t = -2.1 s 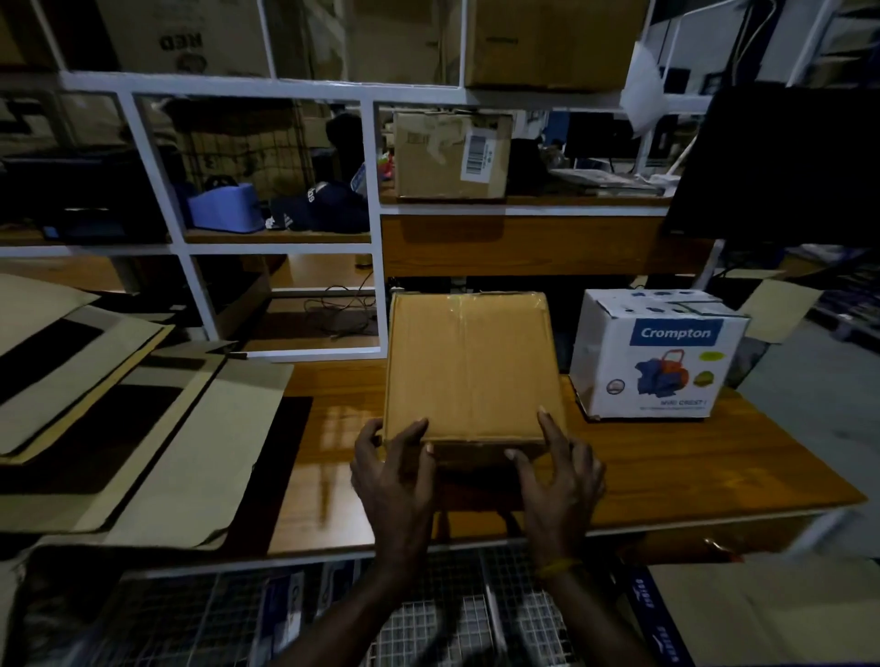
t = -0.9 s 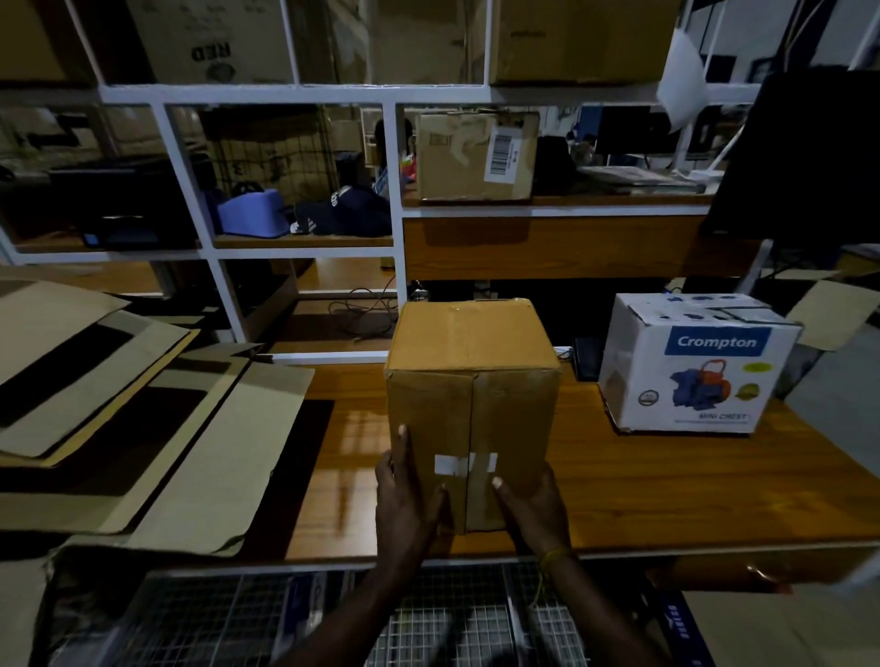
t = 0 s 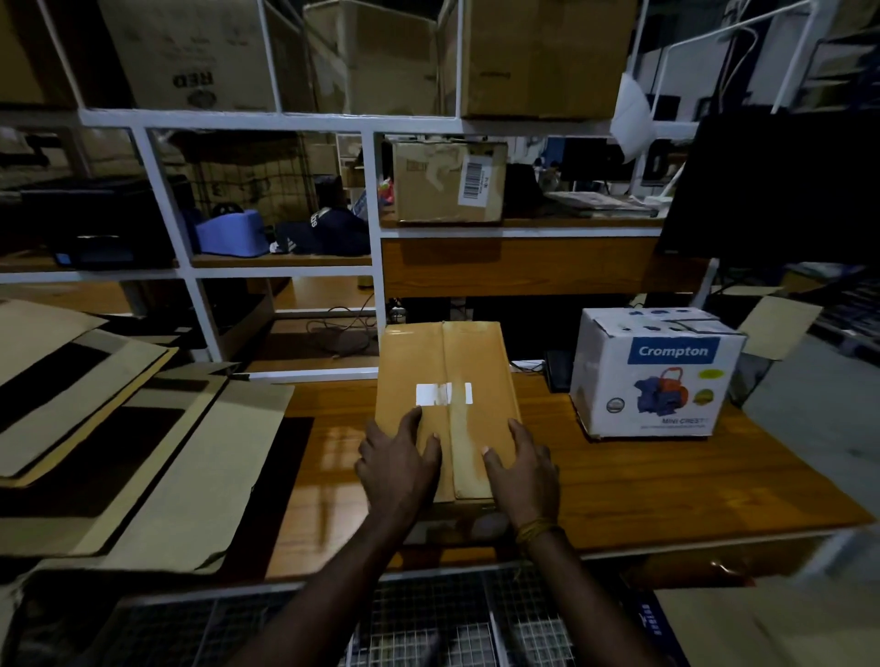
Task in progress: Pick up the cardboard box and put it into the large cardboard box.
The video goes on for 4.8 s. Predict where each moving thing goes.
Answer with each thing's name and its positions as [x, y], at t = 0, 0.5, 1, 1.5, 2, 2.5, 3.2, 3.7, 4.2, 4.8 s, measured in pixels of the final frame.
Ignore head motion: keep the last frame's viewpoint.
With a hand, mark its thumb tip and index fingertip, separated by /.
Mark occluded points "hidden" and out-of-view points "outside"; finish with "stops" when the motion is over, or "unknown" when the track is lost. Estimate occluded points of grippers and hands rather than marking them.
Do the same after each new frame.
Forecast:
brown cardboard box with torn white label: [447, 424] [444, 461] [436, 465] [428, 461] [445, 462] [432, 453] [430, 451] [409, 416] [336, 369] [54, 397]
left hand: [435, 435]/[413, 410] [437, 440]/[415, 423] [506, 492]/[456, 446] [491, 515]/[465, 451] [394, 509]/[415, 465] [366, 460]/[367, 442] [393, 441]/[367, 434] [360, 425]/[335, 404] [273, 414]/[251, 376] outside
right hand: [488, 447]/[515, 419] [490, 451]/[509, 430] [511, 443]/[505, 450] [490, 455]/[490, 438] [458, 450]/[479, 430] [486, 435]/[498, 423] [482, 433]/[500, 413] [463, 423]/[495, 395] [402, 422]/[446, 386] [165, 551]/[259, 483]

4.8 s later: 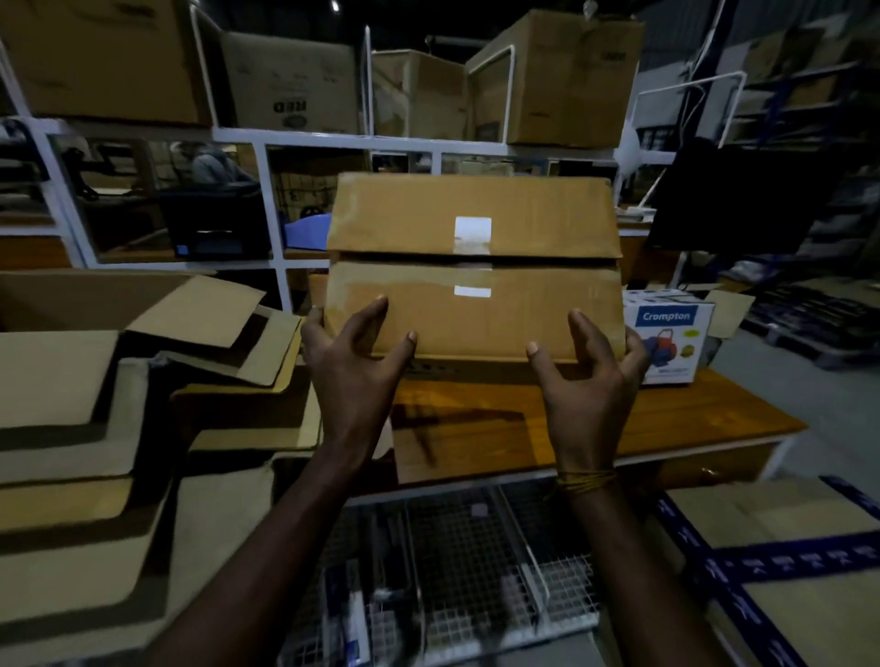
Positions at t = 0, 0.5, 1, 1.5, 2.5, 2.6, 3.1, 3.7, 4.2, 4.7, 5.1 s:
brown cardboard box with torn white label: [474, 275] [211, 181] outside outside [7, 302] [8, 302] [11, 306] [33, 299] [68, 297] [78, 313] [51, 305]
left hand: [407, 335]/[379, 299] [126, 286]/[79, 235] outside outside outside outside outside outside/[4, 234] [20, 284]/[40, 253] [28, 291]/[47, 270] [14, 279]/[37, 263]
right hand: [531, 343]/[571, 311] [309, 299]/[362, 258] outside outside [62, 296]/[102, 284] [55, 294]/[86, 285] [34, 288]/[50, 285] [51, 278]/[59, 230] [88, 286]/[100, 247] [84, 291]/[112, 263] [50, 273]/[78, 258]

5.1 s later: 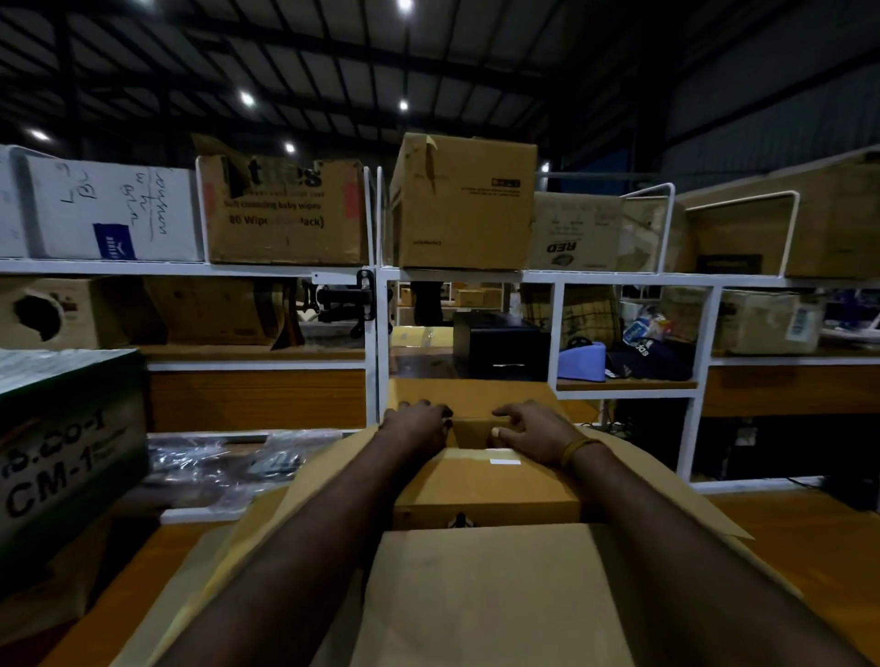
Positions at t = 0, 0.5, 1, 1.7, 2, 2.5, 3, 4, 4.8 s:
brown cardboard box with torn white label: [478, 465] [495, 460] [527, 474] [526, 505] [513, 486] [502, 475] [504, 473] [521, 484] [532, 497]
left hand: [446, 436]/[450, 415] [481, 447]/[480, 410] [528, 489]/[509, 462] [503, 593]/[504, 514] [512, 520]/[504, 497] [526, 483]/[542, 446] [580, 473]/[613, 417] [576, 474]/[577, 471] [427, 519]/[428, 493]
right hand: [493, 432]/[494, 411] [523, 445]/[513, 413] [577, 494]/[581, 482] [566, 584]/[561, 540] [553, 504]/[544, 492] [568, 485]/[564, 461] [603, 479]/[625, 418] [616, 495]/[614, 501] [483, 494]/[472, 501]

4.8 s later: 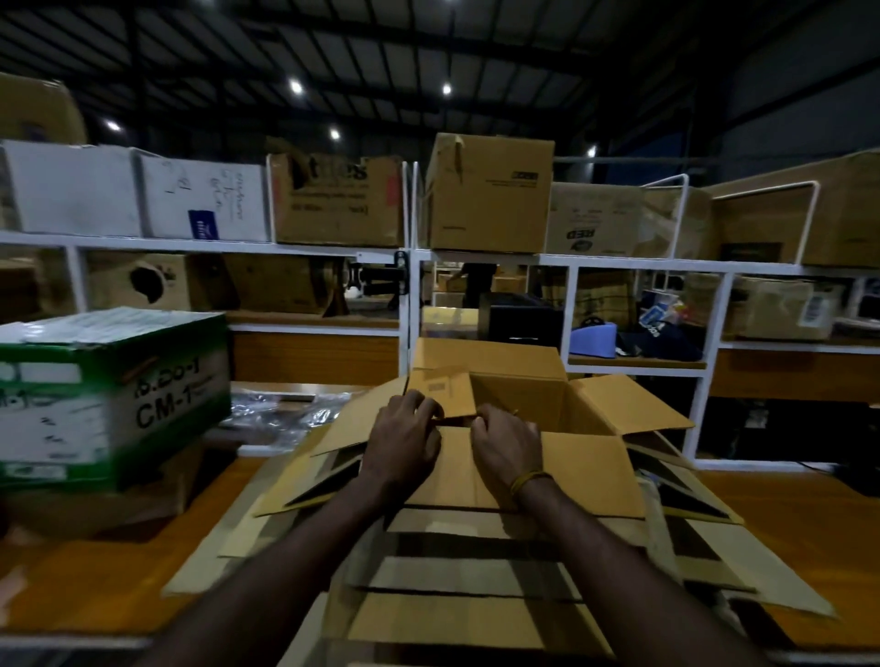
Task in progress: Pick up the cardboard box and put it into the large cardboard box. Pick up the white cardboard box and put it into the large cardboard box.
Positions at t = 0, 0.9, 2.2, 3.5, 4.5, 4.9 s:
left hand: [437, 429]/[438, 412] [402, 436]/[386, 399] [573, 444]/[560, 418] outside outside outside
right hand: [480, 416]/[472, 423] [411, 411]/[386, 377] [607, 455]/[597, 429] outside outside outside

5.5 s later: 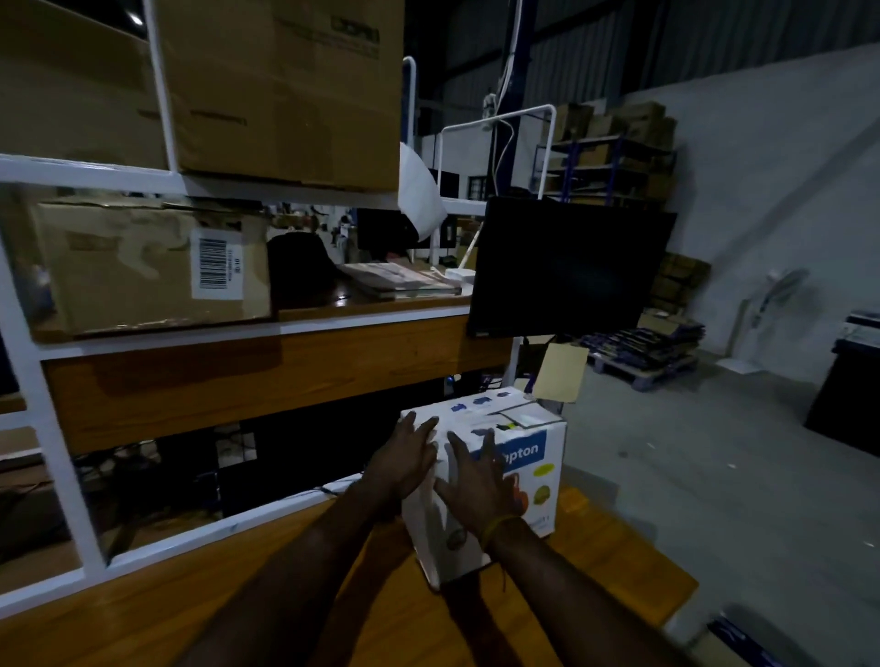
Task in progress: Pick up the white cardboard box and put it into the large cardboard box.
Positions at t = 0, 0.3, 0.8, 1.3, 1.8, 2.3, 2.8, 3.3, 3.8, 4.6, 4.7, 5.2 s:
white Crompton cardboard box: [484, 479] [486, 485] [489, 489] [445, 559] [352, 666] outside [299, 658] [289, 613] outside [280, 662] [274, 637] outside
left hand: [439, 435]/[430, 413] [443, 427]/[431, 410] [461, 447]/[446, 428] [456, 549]/[410, 511] outside outside outside outside outside outside outside outside
right hand: [437, 478]/[454, 432] [434, 475]/[455, 438] [442, 504]/[480, 464] [482, 612]/[503, 555] outside/[450, 648] outside outside outside outside outside outside outside

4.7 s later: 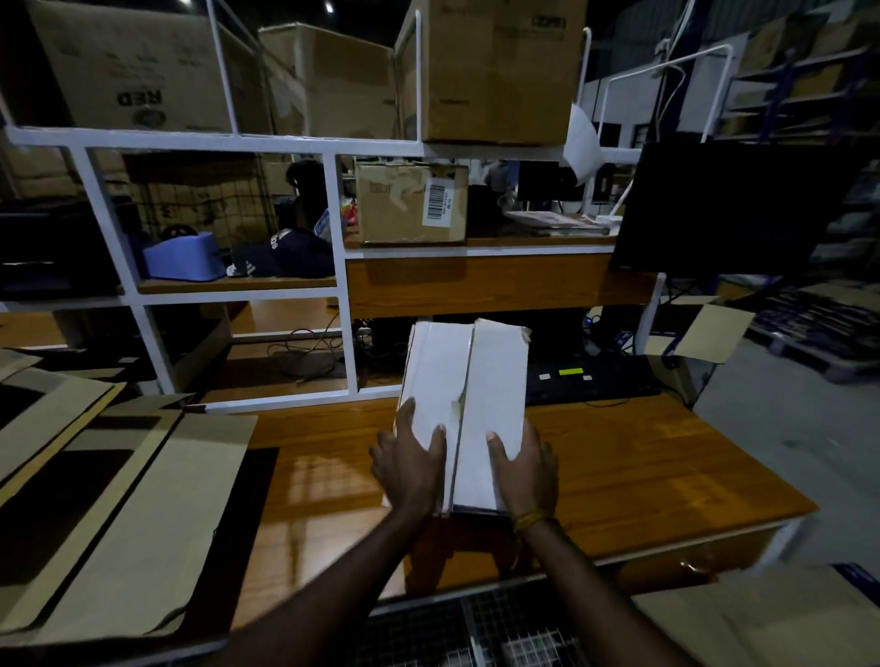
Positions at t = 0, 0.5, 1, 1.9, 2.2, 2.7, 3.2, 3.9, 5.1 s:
white Crompton cardboard box: [465, 419] [442, 468] [437, 462] [434, 460] [439, 463] [422, 442] [226, 347] hidden hidden
left hand: [440, 428]/[409, 402] [434, 408]/[423, 402] [500, 480]/[456, 433] [402, 463]/[394, 426] [411, 464]/[394, 430] [380, 449]/[373, 420] [157, 416]/[133, 370] unknown
right hand: [488, 434]/[512, 423] [487, 433]/[495, 420] [505, 440]/[496, 426] [484, 451]/[497, 414] [481, 464]/[498, 423] [474, 451]/[497, 410] [318, 427]/[343, 369] unknown

